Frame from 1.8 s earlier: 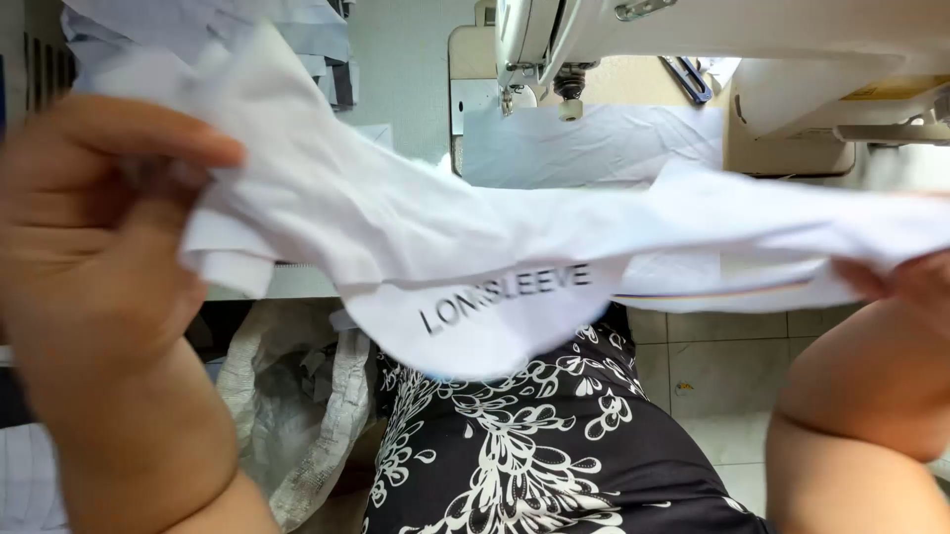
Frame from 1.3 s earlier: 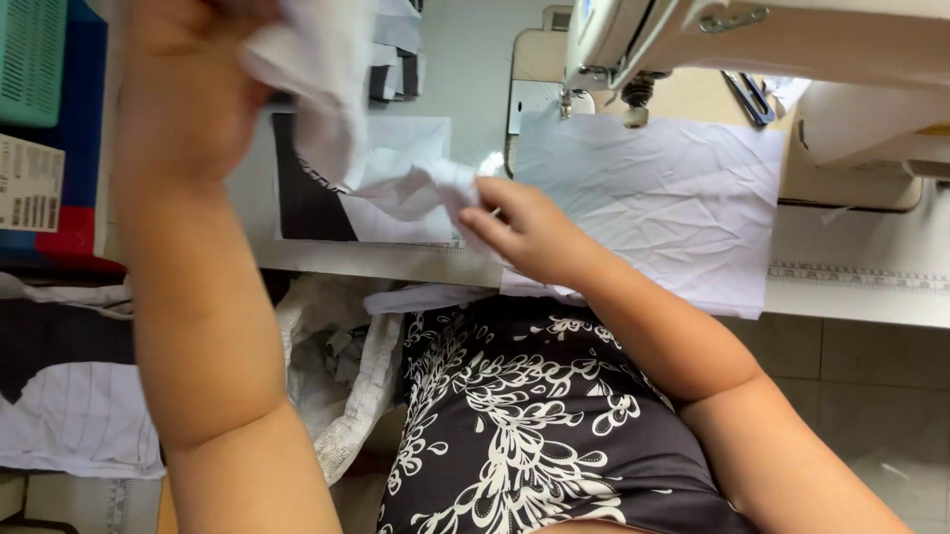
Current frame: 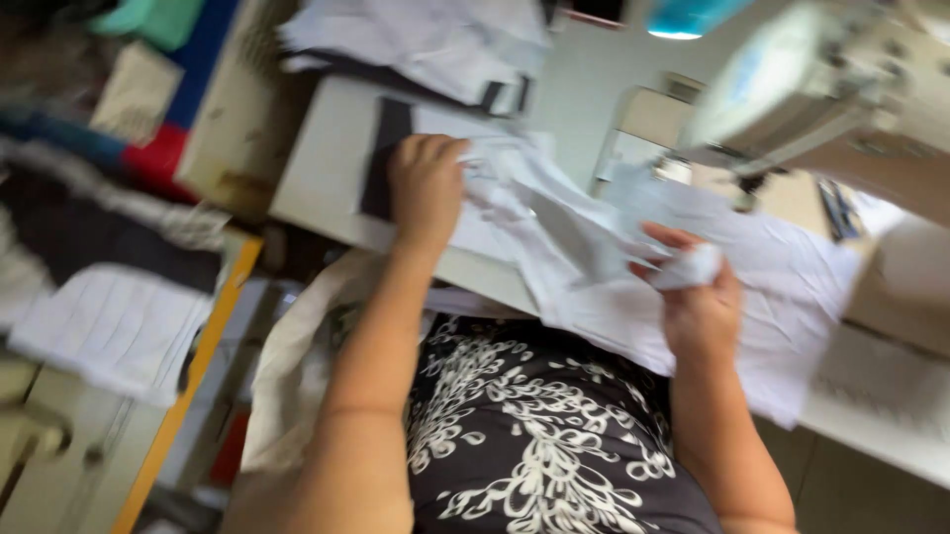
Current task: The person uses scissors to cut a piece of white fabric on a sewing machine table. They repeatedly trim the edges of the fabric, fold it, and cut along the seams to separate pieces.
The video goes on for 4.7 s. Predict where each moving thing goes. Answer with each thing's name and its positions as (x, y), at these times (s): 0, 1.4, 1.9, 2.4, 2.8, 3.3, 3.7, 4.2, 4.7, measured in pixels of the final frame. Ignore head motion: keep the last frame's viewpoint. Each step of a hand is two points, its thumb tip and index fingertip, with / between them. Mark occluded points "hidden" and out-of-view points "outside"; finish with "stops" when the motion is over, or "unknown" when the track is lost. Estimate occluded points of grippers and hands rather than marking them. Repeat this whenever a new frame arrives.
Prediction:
long white fabric scrap with striped trim: (557, 237) (524, 201) (385, 62) (586, 164) (536, 221) (565, 220) (589, 208) (558, 259) (604, 244)
left hand: (457, 164)/(468, 146) (457, 180)/(479, 139) (292, 44)/(336, 19) (398, 31)/(398, 44) (449, 187)/(448, 153) (560, 190)/(562, 187) (521, 183)/(523, 176) (559, 278)/(538, 263) (536, 172)/(538, 173)

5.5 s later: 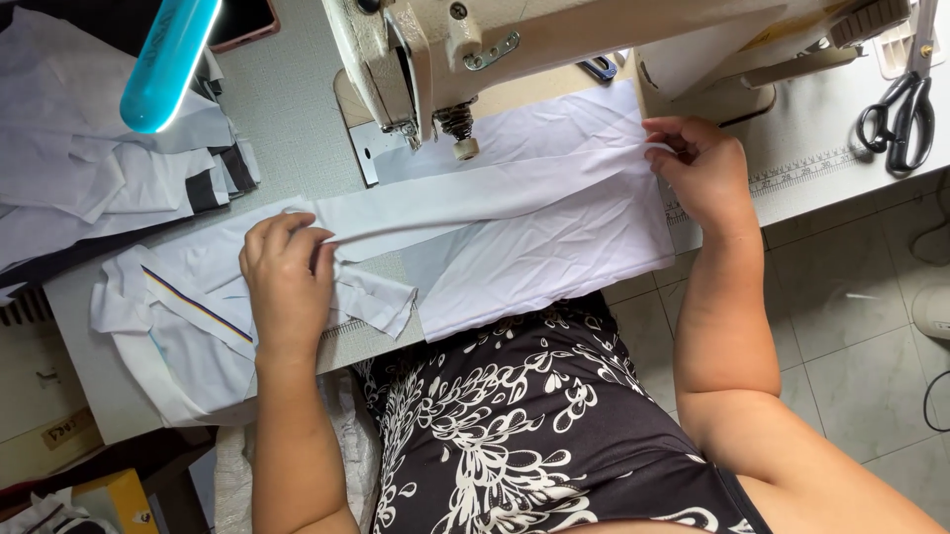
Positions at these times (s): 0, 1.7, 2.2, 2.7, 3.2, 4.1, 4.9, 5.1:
black-handled tailor scissors: (905, 104) hidden (509, 357) (476, 378) (444, 360) (432, 342) (411, 302) (412, 296)
long white fabric scrap with striped trim: (364, 230) (285, 261) (287, 267) (285, 262) (282, 266) (282, 267) (277, 268) (271, 271)
left hand: (330, 246)/(327, 240) (375, 258)/(370, 252) (382, 247)/(378, 245) (386, 256)/(381, 262) (384, 259)/(382, 267) (386, 264)/(384, 272) (385, 269)/(384, 275) (381, 271)/(376, 276)

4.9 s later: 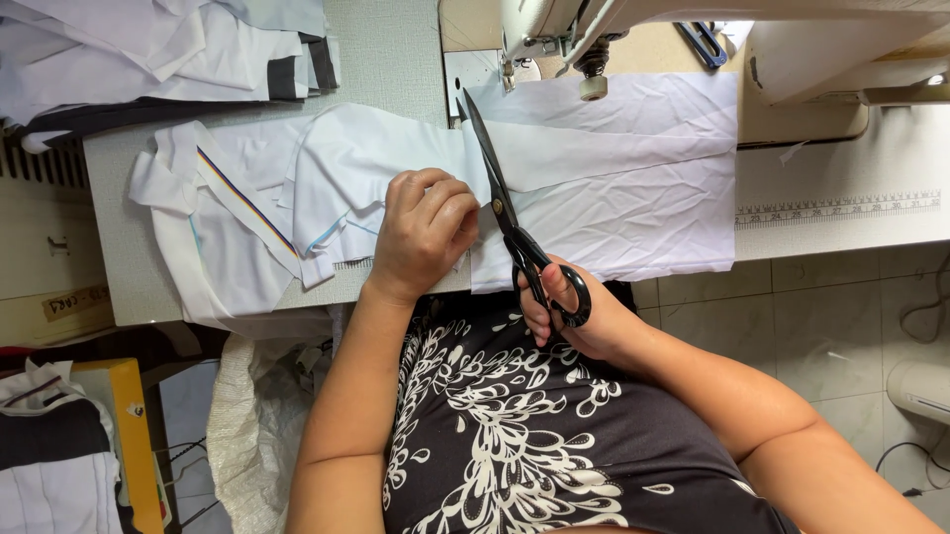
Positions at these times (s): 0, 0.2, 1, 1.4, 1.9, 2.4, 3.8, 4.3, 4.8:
black-handled tailor scissors: (514, 234) (513, 230) outside outside outside outside stops
long white fabric scrap with striped trim: (334, 185) (327, 187) (293, 200) (283, 207) stops
tapered white fabric strip: hidden (595, 155) (595, 155) (595, 155) (604, 154) (593, 161) (594, 154) (602, 135) (601, 121)
left hand: (473, 202)/(473, 207) (468, 203)/(465, 205) (481, 147)/(483, 133) (473, 146)/(481, 134) (490, 142)/(496, 130) (479, 143)/(487, 136) (475, 127)/(481, 123) (473, 114)/(472, 90) (464, 107)/(460, 74)
right hand: (546, 257)/(518, 289) (541, 256)/(524, 284) outside (925, 174)/outside (922, 177)/outside (729, 142)/(735, 132) (714, 138)/(723, 142) (730, 121)/(737, 122) (717, 118)/(726, 111)

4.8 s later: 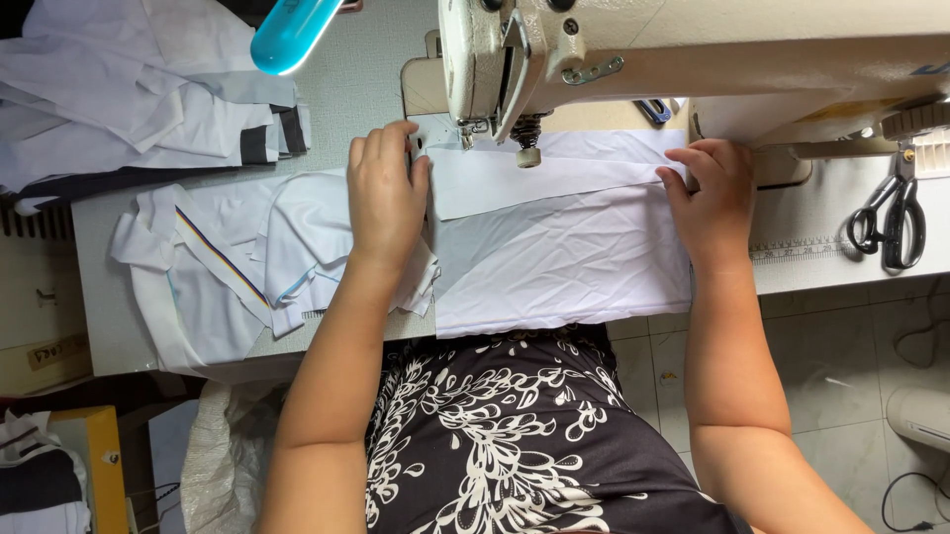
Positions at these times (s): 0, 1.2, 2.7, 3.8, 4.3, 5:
long white fabric scrap with striped trim: (252, 255) (252, 255) (252, 255) (252, 255) (274, 251) (276, 253)
left hand: (421, 164)/(413, 136) (390, 247)/(389, 234) (451, 220)/(421, 160) (391, 254)/(382, 239) (394, 282)/(384, 273) (410, 256)/(410, 253)

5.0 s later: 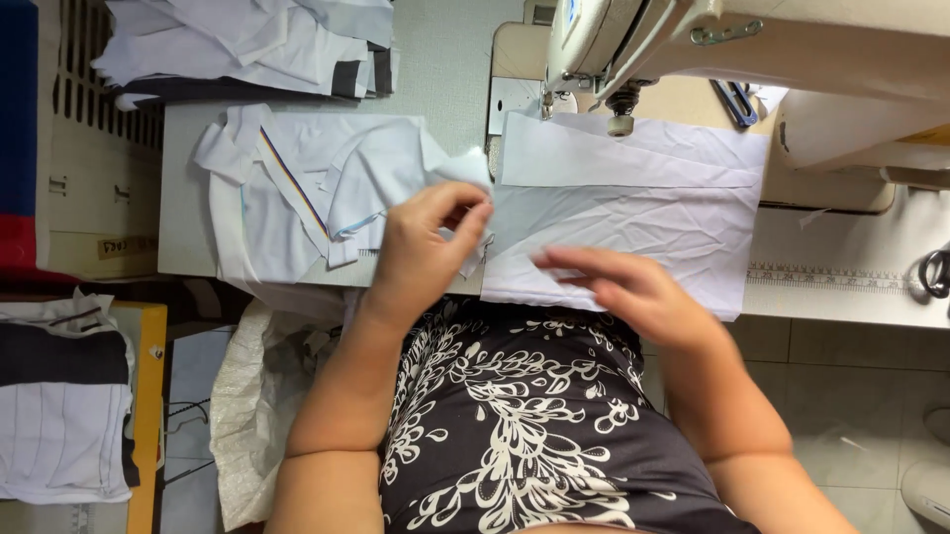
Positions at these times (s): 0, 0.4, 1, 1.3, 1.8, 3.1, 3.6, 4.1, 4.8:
long white fabric scrap with striped trim: (349, 190) (347, 190) (435, 209) (439, 192) (451, 223) (439, 196) (443, 190) (441, 187) (371, 169)
left hand: (488, 207)/(488, 204) (491, 247)/(487, 222) (432, 216)/(403, 223) (422, 160)/(440, 155) (460, 212)/(447, 191) (524, 172)/(541, 129) (530, 184)/(548, 140) (531, 180)/(548, 137) (513, 166)/(516, 136)
right hand: (603, 271)/(563, 247) (500, 203)/(479, 183) (747, 173)/(711, 169) (745, 202)/(726, 192) (720, 214)/(715, 212) (764, 176)/(767, 178) (768, 201)/(774, 200) (763, 182)/(774, 185) outside

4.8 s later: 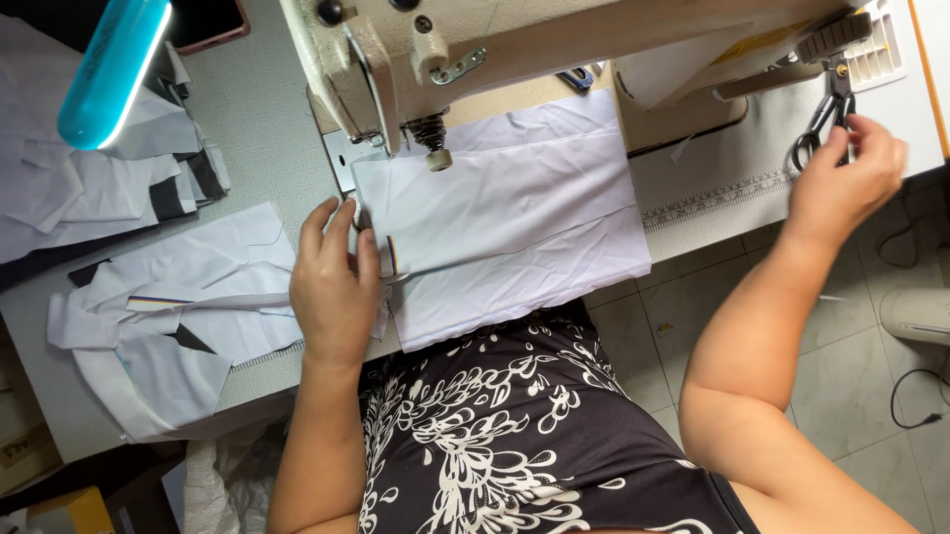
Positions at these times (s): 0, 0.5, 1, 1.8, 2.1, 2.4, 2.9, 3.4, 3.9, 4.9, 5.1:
black-handled tailor scissors: (834, 113) (844, 113) (830, 299) (504, 300) (478, 294) (474, 289) (470, 292) (467, 297) (883, 284) (833, 107) (842, 109)
long white fabric scrap with striped trim: (208, 309) (181, 320) (173, 323) (180, 337) (178, 338) (182, 335) (189, 333) stops
left hand: (362, 236)/(353, 207) (374, 285)/(366, 277) (373, 291)/(370, 290) (371, 305)/(381, 307) (372, 306)/(380, 309) (372, 304)/(377, 309) (361, 308)/(368, 311) (354, 312)/(356, 317) (290, 265)/(281, 246) (412, 275)/(406, 256) (435, 287)/(403, 235)
right hand: (837, 134)/(851, 125) (818, 151)/(848, 135) (834, 376)/(809, 334) (547, 330)/(540, 333) (518, 320)/(518, 324) (518, 322)/(522, 320) (522, 320)/(520, 317) (524, 337)/(523, 322) (885, 340)/(892, 316) (833, 125)/(832, 115) (653, 173)/(650, 167)

